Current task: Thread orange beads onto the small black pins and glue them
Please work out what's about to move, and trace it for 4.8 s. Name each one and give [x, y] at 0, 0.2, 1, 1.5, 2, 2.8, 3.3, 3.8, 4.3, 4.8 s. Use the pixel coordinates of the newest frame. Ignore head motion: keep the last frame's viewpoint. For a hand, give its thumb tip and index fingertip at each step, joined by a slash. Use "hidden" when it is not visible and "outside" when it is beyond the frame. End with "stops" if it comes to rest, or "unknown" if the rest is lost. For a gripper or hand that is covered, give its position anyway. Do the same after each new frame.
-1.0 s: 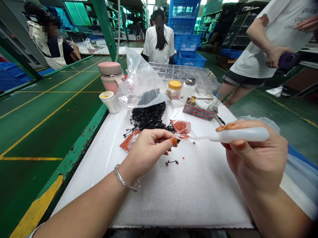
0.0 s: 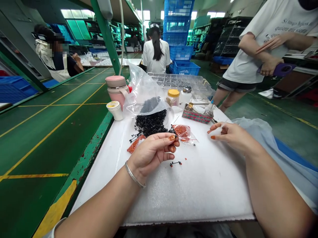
small black pin: [176, 138] [175, 136] [173, 133] [178, 137] [181, 141] stops
small orange bead: [186, 159] [186, 159] [187, 159] [185, 150] [184, 137] [182, 139] stops
left hand: [175, 140]/[178, 140] [174, 138]/[177, 139] [173, 137]/[175, 135] [178, 138]/[179, 140] [183, 140]/[185, 141] stops

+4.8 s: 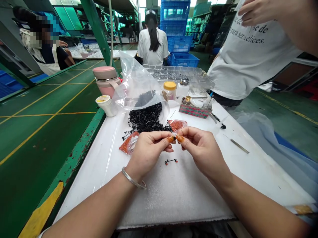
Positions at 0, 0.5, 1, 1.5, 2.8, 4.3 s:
left hand: [177, 138]/[180, 136] [176, 139]/[179, 139] [176, 140]/[177, 140] [176, 141]/[177, 140] [177, 139]/[178, 140] [175, 142]/[180, 143]
right hand: [177, 137]/[175, 139] [179, 134]/[177, 136] [181, 138]/[176, 135] [175, 140]/[173, 138] [177, 139]/[175, 137] [179, 143]/[179, 150]

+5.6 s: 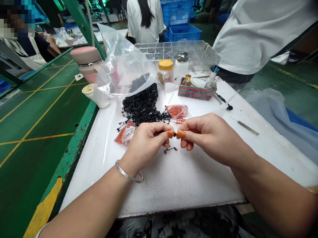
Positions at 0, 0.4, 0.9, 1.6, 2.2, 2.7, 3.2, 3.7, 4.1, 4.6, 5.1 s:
left hand: [174, 133]/[178, 137] [176, 136]/[178, 141] [179, 139]/[181, 142] [182, 140]/[182, 142] [177, 133]/[177, 136] [180, 133]/[179, 137] [180, 134]/[178, 137] [178, 131]/[178, 133] stops
right hand: [179, 134]/[181, 145] [179, 137]/[182, 148] [180, 138]/[187, 152] [182, 137]/[187, 147] [180, 133]/[174, 129] [179, 133]/[174, 130] [178, 133]/[173, 131] [176, 130]/[174, 130] stops

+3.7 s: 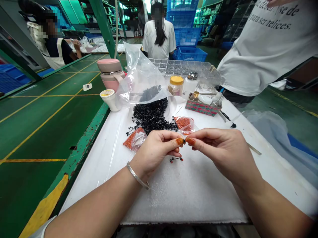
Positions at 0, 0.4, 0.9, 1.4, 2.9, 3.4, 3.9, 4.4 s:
small black pin: [184, 141] [184, 141] [184, 141] [184, 141] [180, 135] [174, 129] [170, 126] [174, 126]
thin metal rod: [207, 93] [207, 93] [207, 93] [207, 93] [207, 93] [207, 93] [210, 92] [215, 118]
left hand: [190, 142]/[188, 144] [191, 142]/[190, 143] [190, 141]/[188, 143] [191, 140]/[188, 143] [183, 139]/[186, 141] [178, 129]/[178, 129] [174, 126]/[174, 127] [177, 125]/[177, 131]
right hand: [188, 141]/[185, 141] [187, 141]/[185, 142] [187, 144]/[186, 141] [187, 141]/[186, 140] [198, 135]/[195, 131] [279, 80]/[268, 80] [229, 85]/[229, 88] [248, 106]/[246, 102]

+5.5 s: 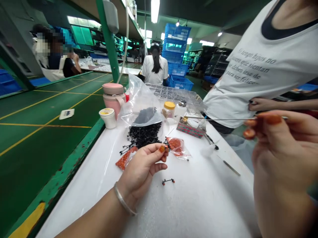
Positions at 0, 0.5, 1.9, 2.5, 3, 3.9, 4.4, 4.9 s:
small black pin: [165, 148] [135, 129] [146, 136] [163, 150] [172, 156] [160, 146] [118, 134] [140, 142]
small orange bead: hidden [133, 129] hidden hidden hidden hidden [115, 133] [138, 142]
small dark ring bead: hidden hidden hidden [176, 150] [180, 156] [176, 153] hidden hidden
left hand: [166, 149]/[169, 150] [141, 132]/[139, 131] [153, 139]/[151, 137] [167, 149]/[166, 149] [175, 156]/[173, 157] [162, 146]/[162, 147] [127, 136]/[122, 134] [144, 144]/[143, 142]

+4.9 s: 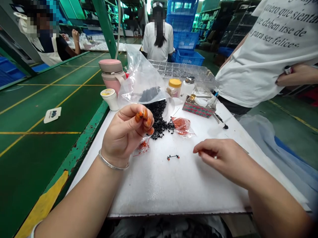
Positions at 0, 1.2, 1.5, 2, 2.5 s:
small black pin: [141, 114] [145, 112] [144, 115] [153, 117] [184, 144]
small orange bead: [138, 115] [143, 110] [143, 114] [152, 118] hidden
small dark ring bead: hidden hidden hidden [206, 160] [190, 179]
left hand: [145, 117]/[144, 115] [150, 111]/[145, 112] [148, 112]/[145, 115] [161, 119]/[150, 118] [188, 141]/[184, 143]
right hand: [203, 152]/[195, 154] [195, 171]/[182, 168] [200, 182]/[196, 189] [211, 161]/[208, 154] [206, 156]/[205, 155]

